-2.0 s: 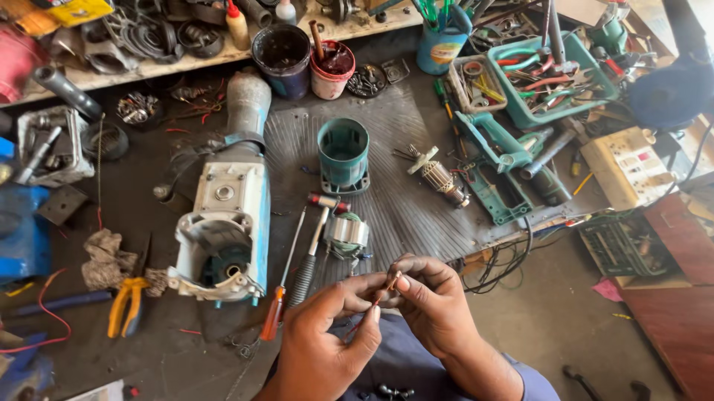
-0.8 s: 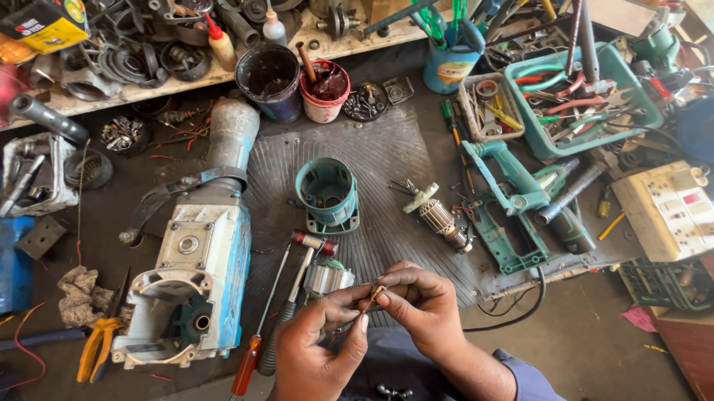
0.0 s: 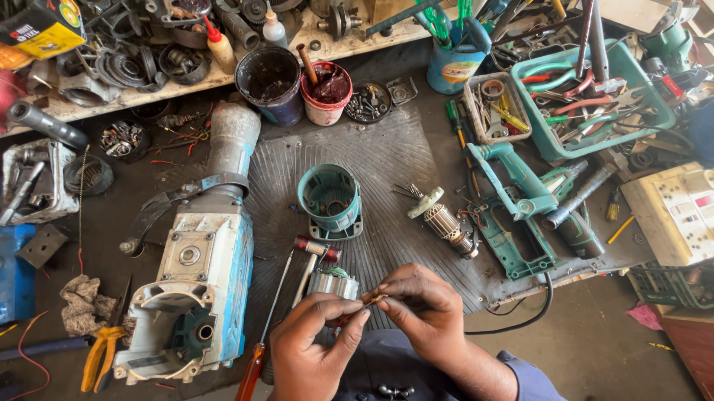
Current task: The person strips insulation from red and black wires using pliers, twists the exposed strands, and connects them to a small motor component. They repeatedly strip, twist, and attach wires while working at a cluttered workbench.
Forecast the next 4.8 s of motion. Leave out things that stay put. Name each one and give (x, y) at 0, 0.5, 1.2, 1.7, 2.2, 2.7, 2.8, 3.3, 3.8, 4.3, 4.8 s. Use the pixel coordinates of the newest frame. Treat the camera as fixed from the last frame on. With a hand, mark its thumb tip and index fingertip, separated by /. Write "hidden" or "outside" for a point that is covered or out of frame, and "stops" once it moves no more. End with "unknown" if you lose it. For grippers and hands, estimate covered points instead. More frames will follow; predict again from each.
short red wire: (364, 307) (361, 315) (362, 321) (364, 319) (366, 309) (372, 334) (373, 329) (364, 343) (377, 338) (360, 349) (351, 347)
left hand: (363, 315)/(357, 302) (367, 320)/(357, 315) (369, 324)/(359, 317) (373, 327)/(361, 322) (364, 318)/(362, 317) (373, 344)/(372, 347) (363, 343)/(375, 341) (350, 336)/(371, 363) (372, 352)/(373, 336) (383, 368)/(378, 348) (330, 376)/(334, 361)
right hand: (381, 303)/(384, 292) (381, 310)/(385, 300) (381, 319)/(384, 311) (384, 319)/(391, 311) (407, 297)/(404, 288) (392, 338)/(382, 336) (391, 335)/(383, 332) (402, 330)/(397, 329) (399, 347)/(397, 335) (392, 348)/(396, 338) (383, 333)/(384, 330)

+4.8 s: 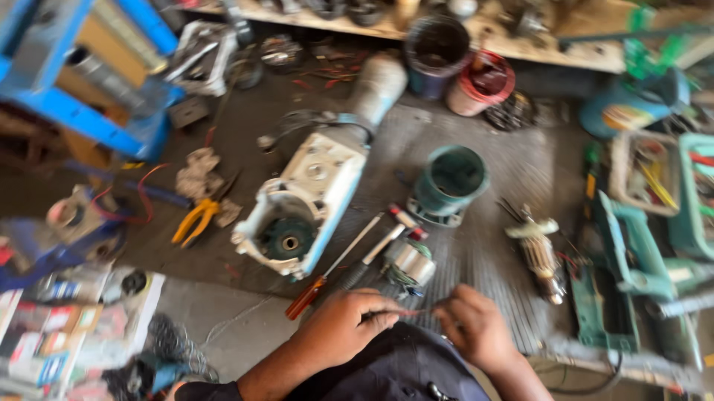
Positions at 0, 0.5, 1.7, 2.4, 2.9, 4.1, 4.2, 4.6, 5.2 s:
yellow-handled long-nose pliers: (209, 208) (209, 208) (209, 208) (209, 208) (209, 208) (224, 202) (223, 203) (206, 274) (236, 306)
long red wire: (143, 195) (143, 195) (240, 362) (370, 398) (376, 347) (300, 321) (298, 322) (276, 311) (261, 311)
short red wire: (404, 312) hidden (192, 211) stops
left hand: (396, 321)/(400, 312) (176, 238)/(139, 215) (198, 316)/(213, 296) (298, 307)/(288, 294) (358, 358)/(370, 340) (226, 224)/(203, 190) (228, 216)/(211, 194) (211, 282)/(230, 281) (226, 329)/(240, 308)
right hand: (442, 314)/(445, 312) (436, 271)/(440, 264) (199, 318)/(195, 311) outside/(358, 389) (384, 383)/(391, 378) (273, 357)/(277, 355) (271, 355)/(277, 354) (241, 342)/(246, 338) (222, 332)/(230, 327)

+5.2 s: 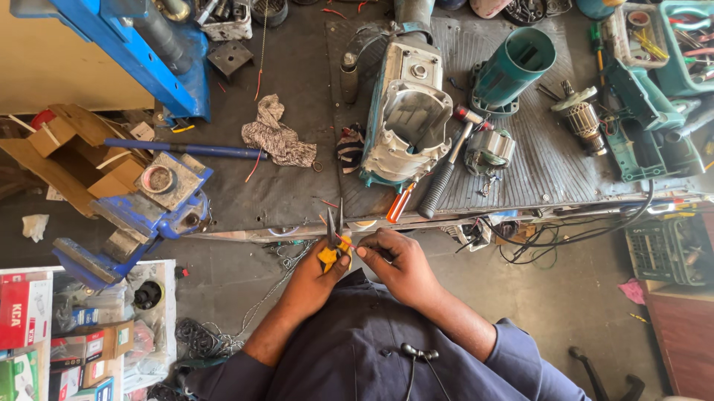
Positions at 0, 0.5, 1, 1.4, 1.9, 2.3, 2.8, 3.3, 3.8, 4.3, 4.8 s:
yellow-handled long-nose pliers: (337, 243) (343, 242) (295, 226) (339, 241) (354, 247) (346, 250) (355, 255) (353, 259) (359, 257) (335, 226) (321, 171)
long red wire: (351, 246) (357, 242) (362, 246) (364, 244) (369, 252) (378, 260) (425, 237) (393, 248) (396, 252) (410, 241) (419, 246)
left hand: (348, 258)/(345, 241) (353, 256)/(345, 237) (315, 234)/(324, 240) (353, 254)/(357, 235) (361, 256)/(357, 224) (354, 257)/(348, 236) (369, 262)/(357, 251) (368, 283)/(364, 274) (374, 265)/(364, 252) (352, 236)/(343, 233) (397, 257)/(395, 238)
right hand: (360, 253)/(361, 248) (366, 251)/(367, 246) (373, 254)/(374, 250) (374, 254)/(373, 244) (377, 260)/(378, 251) (371, 276)/(385, 279) (413, 231)/(404, 220) (379, 259)/(377, 263) (370, 262)/(397, 268) (377, 249)/(408, 262) (410, 256)/(405, 262)

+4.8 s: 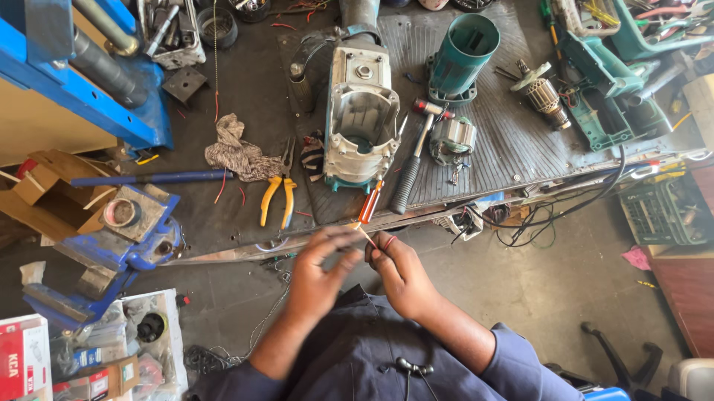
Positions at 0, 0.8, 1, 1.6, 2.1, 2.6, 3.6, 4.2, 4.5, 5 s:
long red wire: (385, 242) (361, 293) (377, 292) (436, 227) (454, 224) (457, 242) (465, 236) (473, 241) stops
left hand: (360, 255)/(358, 237) (376, 231)/(381, 230) (399, 242)/(405, 245) (417, 225)/(408, 242) (427, 229)/(428, 217) (431, 252)/(423, 255) (457, 244)/(448, 242) (488, 253)/(467, 232) (476, 249)/(468, 248) (473, 246)/(459, 244)
right hand: (377, 253)/(373, 260) (430, 243)/(426, 221) (434, 243)/(435, 239) (476, 227)/(468, 218) (482, 228)/(479, 219) (488, 237)/(488, 227) (487, 239)/(488, 229) (492, 241)/(492, 242) (493, 245)/(493, 239) (492, 242)/(494, 236)

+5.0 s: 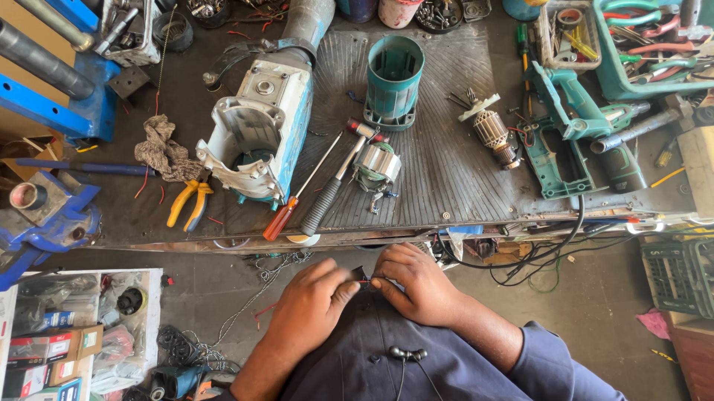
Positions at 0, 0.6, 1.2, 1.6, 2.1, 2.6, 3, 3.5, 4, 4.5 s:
long red wire: (361, 282) (357, 286) (363, 286) (361, 285) (359, 284) (355, 286) (348, 287) (353, 289) (337, 288) (286, 287)
left hand: (357, 286)/(345, 281) (354, 286)/(345, 282) (358, 291)/(350, 287) (357, 290)/(351, 282) (353, 289)/(346, 286) (344, 286)/(335, 288) (364, 302)/(346, 275) (346, 292)/(337, 288) (330, 289)/(324, 286) (290, 292)/(270, 294)
right hand: (375, 286)/(380, 279) (373, 290)/(378, 285) (375, 289)/(380, 285) (374, 288)/(380, 286) (373, 287)/(378, 282) (370, 289)/(374, 284) (370, 289)/(373, 284) (368, 291)/(373, 287) (356, 281)/(363, 291) (321, 294)/(301, 277)

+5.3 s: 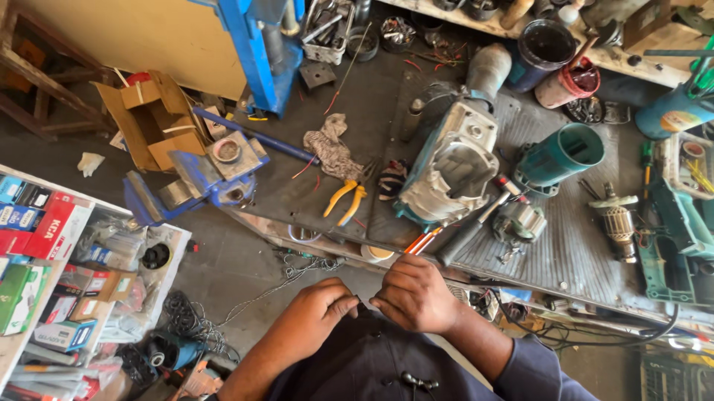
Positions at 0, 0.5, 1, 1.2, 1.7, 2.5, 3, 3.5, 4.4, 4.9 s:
yellow-handled long-nose pliers: (355, 186) (355, 186) (355, 186) (355, 186) (355, 186) (355, 186) (355, 186) (355, 186) (315, 175) (316, 174)
dirty patterned rag: (331, 149) (331, 149) (331, 149) (331, 149) (331, 149) (331, 149) (349, 156) (312, 113) (306, 130) (306, 130)
long red wire: (363, 303) (314, 299) (318, 304) (309, 301) (216, 297) hidden hidden hidden hidden hidden
left hand: (355, 301)/(349, 311) (313, 301)/(296, 299) (312, 301)/(309, 309) (310, 300)/(304, 299) (288, 287)/(276, 288) (311, 261)/(308, 260) (333, 169)/(332, 163) (341, 147)/(326, 115) (294, 193)/(279, 190) (292, 254)/(295, 256)
right hand: (373, 304)/(388, 299) (329, 292)/(339, 305) (330, 292)/(344, 300) (325, 280)/(336, 291) (328, 177)/(339, 161) (328, 244)/(329, 238) (396, 306)/(399, 305) (405, 304)/(406, 303) (352, 247)/(359, 225) (357, 201)/(359, 201)

